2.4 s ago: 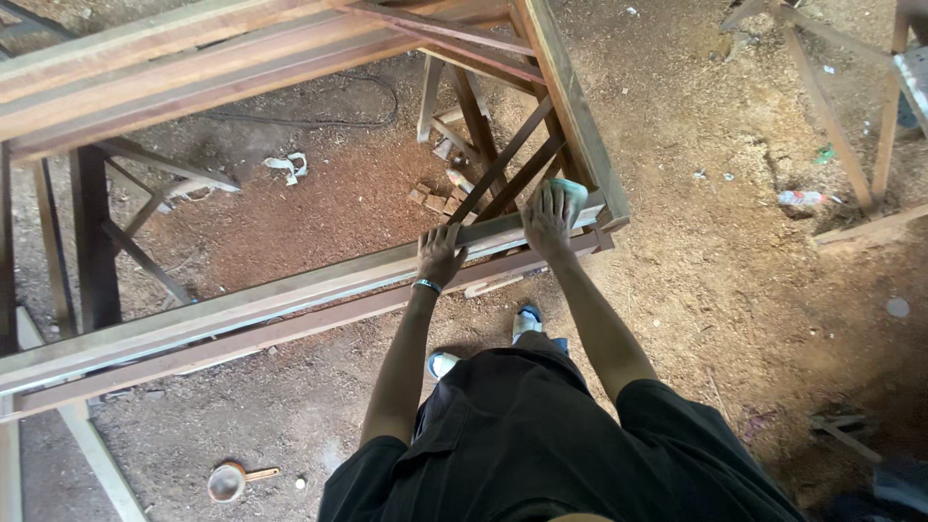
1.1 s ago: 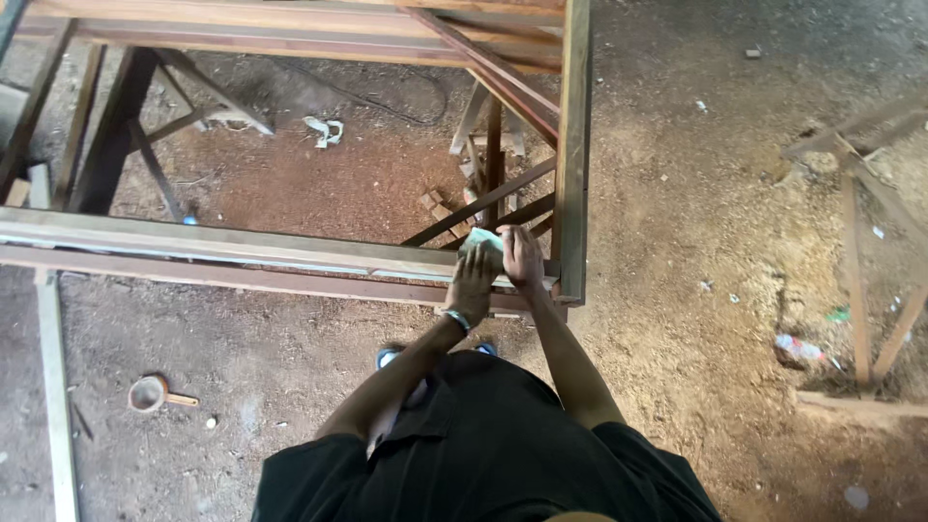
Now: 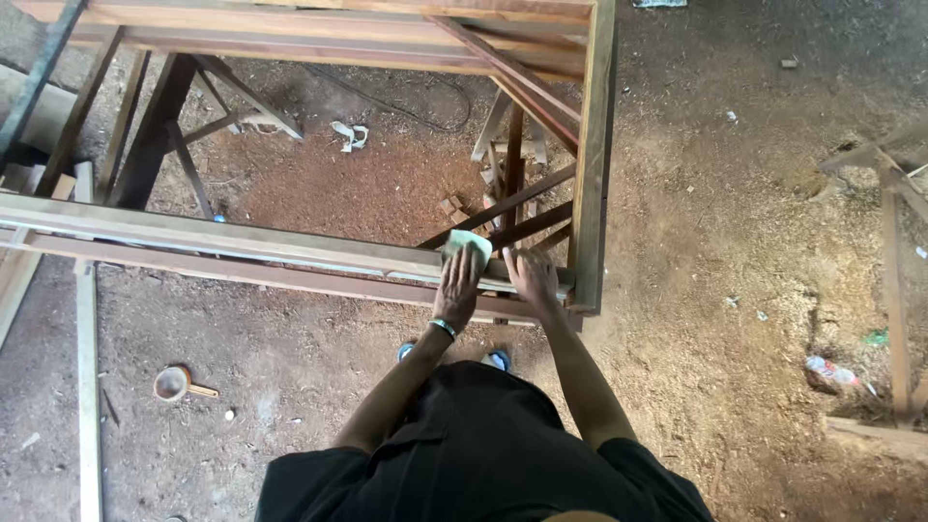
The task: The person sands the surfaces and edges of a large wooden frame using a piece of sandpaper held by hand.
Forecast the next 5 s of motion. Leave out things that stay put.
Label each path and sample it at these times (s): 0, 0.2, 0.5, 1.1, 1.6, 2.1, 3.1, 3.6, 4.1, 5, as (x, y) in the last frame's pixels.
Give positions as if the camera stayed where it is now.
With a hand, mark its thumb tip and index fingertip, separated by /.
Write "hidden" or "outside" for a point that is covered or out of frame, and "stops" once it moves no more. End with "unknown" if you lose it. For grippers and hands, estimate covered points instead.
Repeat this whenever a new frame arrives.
pale green sandpaper sheet: (467, 246) (455, 246) (450, 240) (401, 242) (368, 233) (326, 228) (257, 229) (238, 228) (219, 218) (250, 218)
left hand: (453, 282)/(468, 249) (439, 281)/(458, 247) (444, 277)/(455, 242) (390, 274)/(408, 247) (358, 263)/(370, 234) (320, 260)/(333, 230) (276, 257)/(267, 225) (244, 259)/(241, 223) (227, 249)/(226, 218) (249, 252)/(257, 221)
right hand: (506, 253)/(514, 251) (509, 255)/(514, 255) (507, 252)/(514, 256) (446, 234)/(446, 237) (430, 238)/(447, 253) (441, 239)/(459, 254) (386, 246)/(393, 244) (384, 240)/(401, 250) (361, 238)/(365, 234) (309, 238)/(327, 236)

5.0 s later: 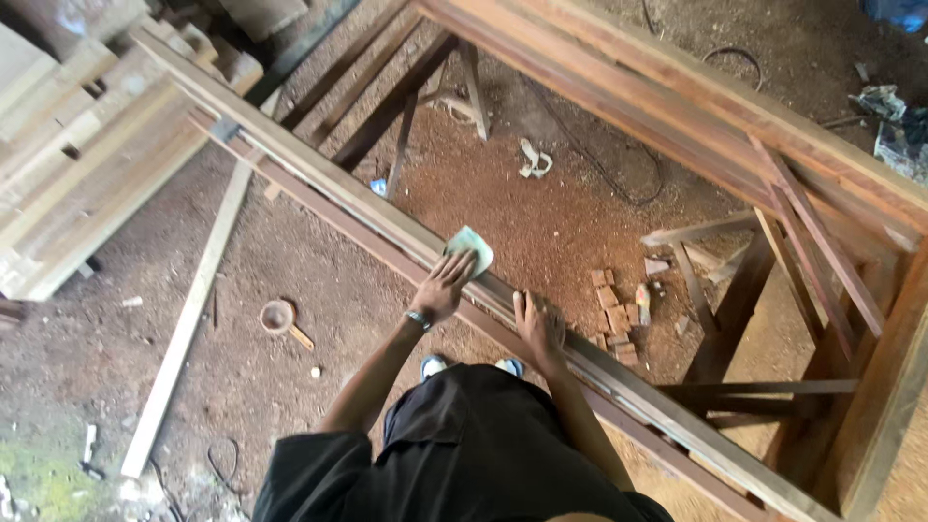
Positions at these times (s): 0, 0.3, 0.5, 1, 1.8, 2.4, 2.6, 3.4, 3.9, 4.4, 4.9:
pale green sandpaper sheet: (468, 249) (390, 215) (453, 236) (423, 220) (396, 197) (385, 194) (420, 222) (343, 173) (314, 153) stops
left hand: (452, 282)/(475, 256) (395, 249)/(401, 214) (446, 270)/(457, 242) (416, 251)/(431, 220) (379, 224)/(407, 206) (373, 226)/(390, 198) (402, 253)/(423, 233) (328, 205)/(347, 179) (298, 183)/(320, 158) (298, 180)/(312, 148) (301, 181)/(315, 151)
right hand: (518, 293)/(527, 292) (505, 289)/(514, 283) (505, 291)/(514, 282) (512, 270)/(516, 276) (461, 246)/(471, 256) (455, 255)/(465, 261) (453, 255)/(464, 258) (442, 247)/(459, 250) (383, 198)/(391, 206) (378, 194)/(382, 189) (377, 189)/(388, 205)

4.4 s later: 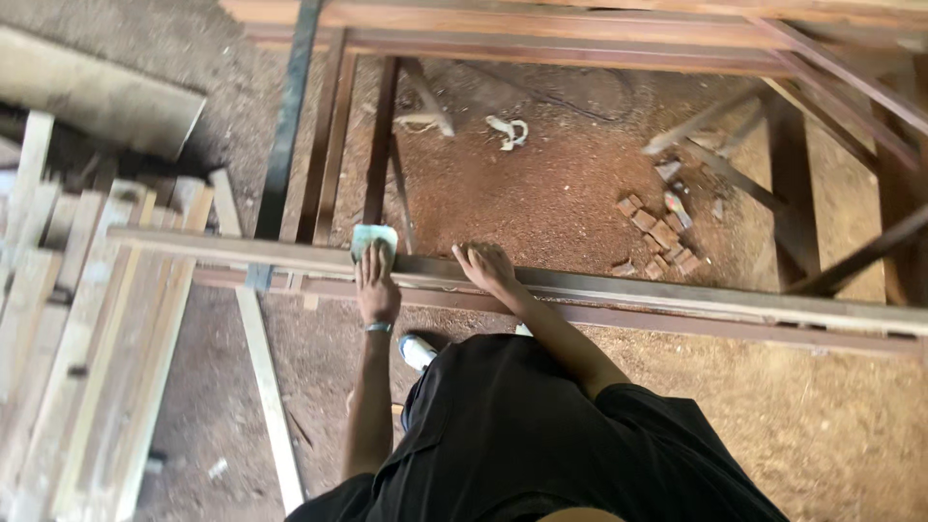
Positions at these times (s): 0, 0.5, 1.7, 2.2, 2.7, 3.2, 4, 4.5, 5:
pale green sandpaper sheet: (374, 242) (377, 244) (373, 237) (371, 238) (380, 234) (385, 231) (321, 247) (305, 245) (271, 243)
left hand: (383, 279)/(382, 243) (383, 278)/(383, 244) (374, 269)/(376, 241) (368, 275)/(380, 237) (377, 266)/(384, 230) (387, 267)/(392, 236) (313, 280)/(325, 249) (297, 278)/(307, 248) (280, 274)/(275, 242)
right hand: (463, 252)/(462, 245) (459, 248)/(471, 256) (460, 249)/(480, 256) (471, 244)/(486, 254) (477, 241)/(494, 260) (484, 241)/(505, 258) (391, 256)/(396, 247) (372, 270)/(381, 249) (369, 271)/(378, 250)

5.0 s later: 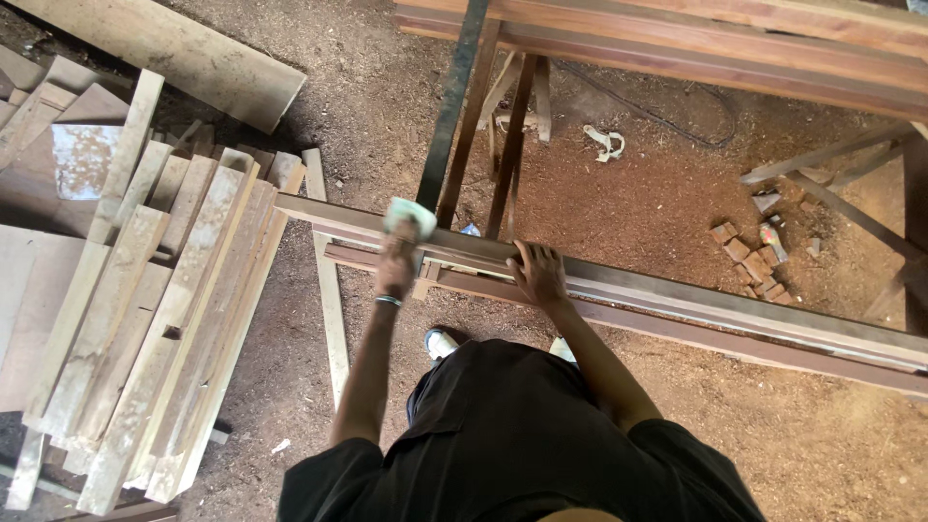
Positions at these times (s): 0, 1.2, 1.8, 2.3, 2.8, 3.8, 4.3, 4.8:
pale green sandpaper sheet: (409, 219) (312, 202) (346, 220) (442, 229) (436, 224) (331, 203) (342, 196) (331, 200)
left hand: (410, 251)/(416, 219) (320, 235)/(323, 196) (348, 249)/(354, 211) (420, 263)/(446, 231) (421, 256)/(439, 226) (330, 241)/(344, 205) (332, 228)/(350, 198) (324, 237)/(337, 203)
right hand: (509, 261)/(519, 241) (517, 260)/(528, 255) (520, 264)/(525, 254) (520, 264)/(527, 247) (525, 260)/(529, 252) (467, 236)/(478, 240) stops

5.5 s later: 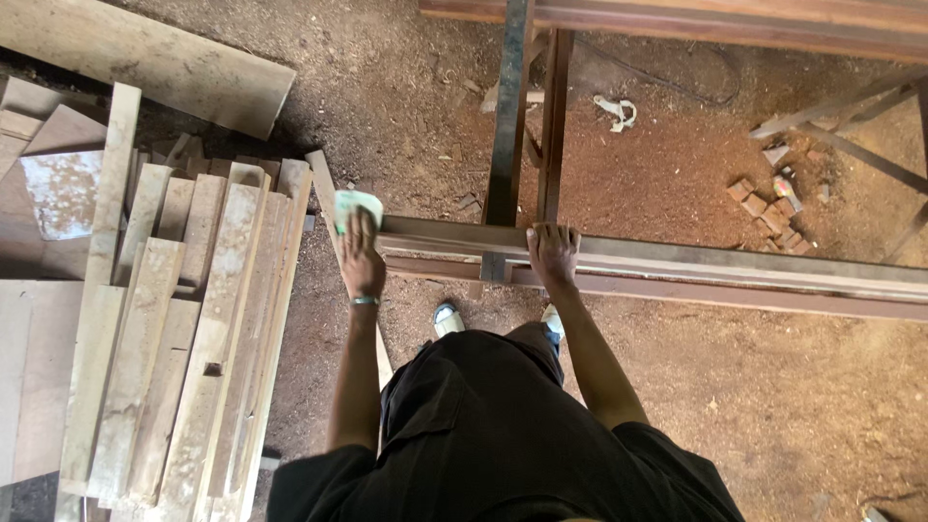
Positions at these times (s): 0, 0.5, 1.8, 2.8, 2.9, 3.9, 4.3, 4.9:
pale green sandpaper sheet: (358, 210) (342, 222) (342, 216) (381, 212) (399, 219) (489, 236) (510, 230) (525, 239)
left hand: (360, 251)/(367, 212) (346, 241)/(341, 216) (359, 248)/(352, 210) (386, 247)/(396, 211) (400, 252)/(411, 216) (483, 256)/(493, 228) (488, 237)/(491, 232) (507, 265)/(516, 268)
right hand: (531, 229)/(537, 229) (529, 229)/(535, 233) (530, 231)/(538, 233) (532, 233)/(539, 231) (532, 234)/(539, 233) (535, 236)/(539, 239) (539, 222)/(529, 222) (532, 237)/(512, 231)

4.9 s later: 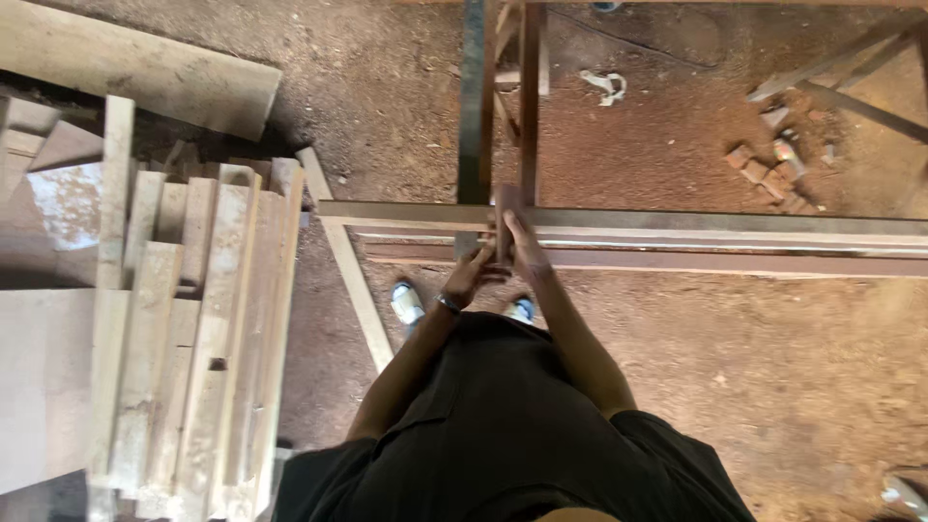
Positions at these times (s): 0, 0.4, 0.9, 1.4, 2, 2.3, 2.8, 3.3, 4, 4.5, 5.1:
pale green sandpaper sheet: (505, 215) (469, 220) (481, 231) (477, 216) (460, 229) (447, 227) (443, 212) (431, 214) (433, 223) (427, 217) (431, 214)
left hand: (488, 241)/(500, 244) (465, 247)/(466, 238) (423, 251)/(416, 217) (422, 249)/(420, 219) (422, 252)/(419, 219) (421, 258)/(413, 219) (424, 248)/(414, 215) (422, 253)/(407, 212) (418, 238)/(428, 249) (427, 232)/(448, 247) (416, 239)/(409, 210)
right hand: (510, 211)/(493, 208) (463, 228)/(465, 224) (474, 241)/(496, 223) (469, 222)/(491, 203) (474, 241)/(473, 210) (449, 240)/(465, 215) (450, 216)/(462, 195) (445, 231)/(449, 219) (437, 233)/(460, 221) (436, 241)/(423, 211) (424, 240)/(422, 210)

